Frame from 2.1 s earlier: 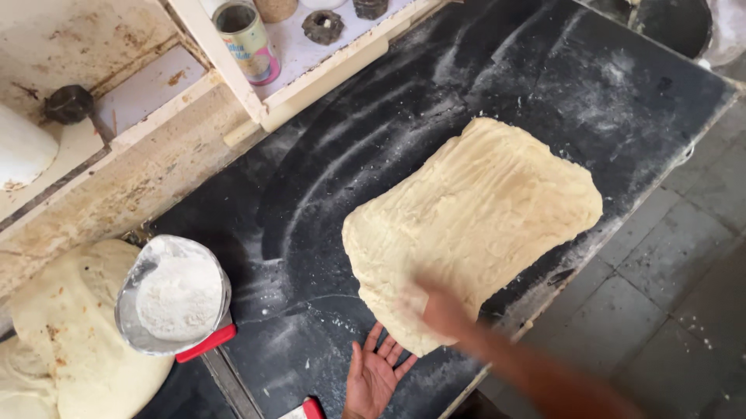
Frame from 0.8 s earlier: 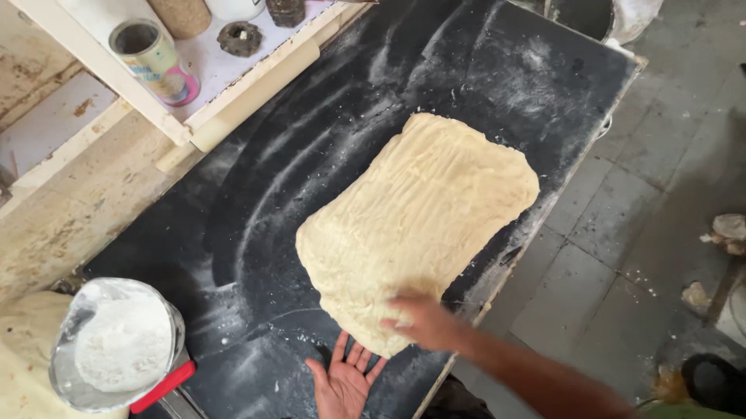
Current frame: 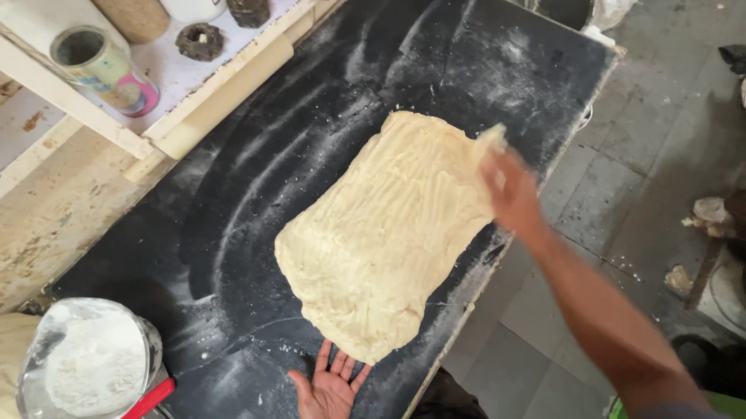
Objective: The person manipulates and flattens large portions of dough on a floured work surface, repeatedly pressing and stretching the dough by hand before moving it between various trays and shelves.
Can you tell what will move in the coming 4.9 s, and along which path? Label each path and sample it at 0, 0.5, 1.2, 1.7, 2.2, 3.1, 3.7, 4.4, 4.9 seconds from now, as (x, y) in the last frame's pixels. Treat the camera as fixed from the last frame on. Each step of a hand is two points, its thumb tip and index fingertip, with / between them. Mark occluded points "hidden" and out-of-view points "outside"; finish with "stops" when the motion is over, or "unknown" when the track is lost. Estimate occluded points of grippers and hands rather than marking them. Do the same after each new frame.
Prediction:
large buttered dough slab: (385, 233) (368, 278) stops
left hand: (290, 367)/(333, 338) (288, 361)/(329, 336) (275, 389)/(323, 352) (269, 407)/(305, 377) (312, 392)/(276, 403) (277, 380)/(240, 386) (263, 373)/(224, 379) (291, 363)/(267, 349) (268, 373)/(266, 346)
right hand: (485, 183)/(485, 168) (465, 188)/(466, 177) (418, 210)/(419, 197) (434, 248)/(462, 259) (407, 205)/(402, 191) (437, 243)/(428, 233) (460, 232)/(451, 224) (405, 220)/(398, 203) (344, 229)/(354, 200)

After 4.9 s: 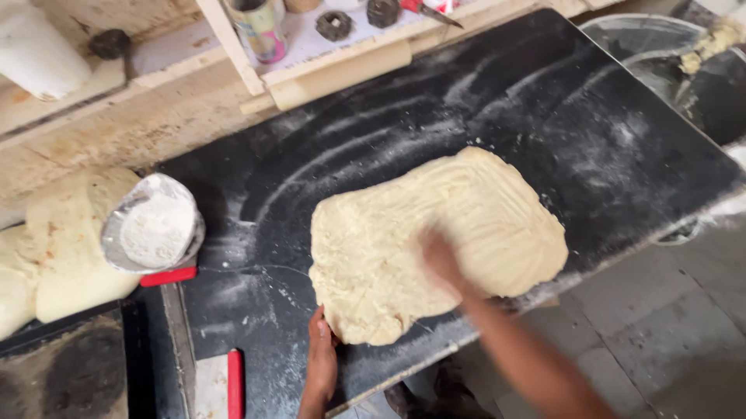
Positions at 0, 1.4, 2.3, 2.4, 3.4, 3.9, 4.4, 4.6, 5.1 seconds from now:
large buttered dough slab: (431, 239) (431, 239) (444, 268) (451, 263) (422, 246) (384, 279) (386, 281) (389, 290) outside
left hand: (319, 319)/(324, 305) (301, 321)/(320, 302) (377, 331)/(329, 323) (436, 328)/(392, 307) (517, 269)/(519, 258) (360, 335)/(325, 331) (378, 303)/(337, 316) (380, 319)/(349, 308) outside
right hand: (423, 251)/(441, 234) (369, 354)/(377, 300) (465, 268)/(471, 247) (511, 233)/(519, 219) (469, 210)/(462, 200) (339, 225)/(346, 214) (362, 256)/(349, 245) (379, 271)/(356, 269) (378, 359)/(318, 374)

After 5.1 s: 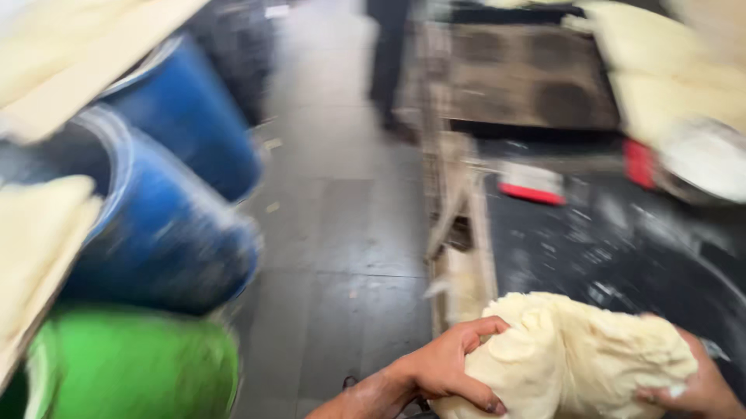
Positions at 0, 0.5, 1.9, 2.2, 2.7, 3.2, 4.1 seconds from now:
large buttered dough slab: (565, 358) (340, 364) (47, 350) (49, 347) (49, 347) hidden hidden
left hand: (495, 410)/(515, 357) outside outside outside outside/(4, 330) (196, 278)/(207, 264) (506, 183)/(517, 164)
right hand: (631, 389)/(628, 320) (362, 348)/(337, 313) outside outside (85, 322)/(86, 301) (280, 297)/(303, 284) (482, 316)/(506, 317)

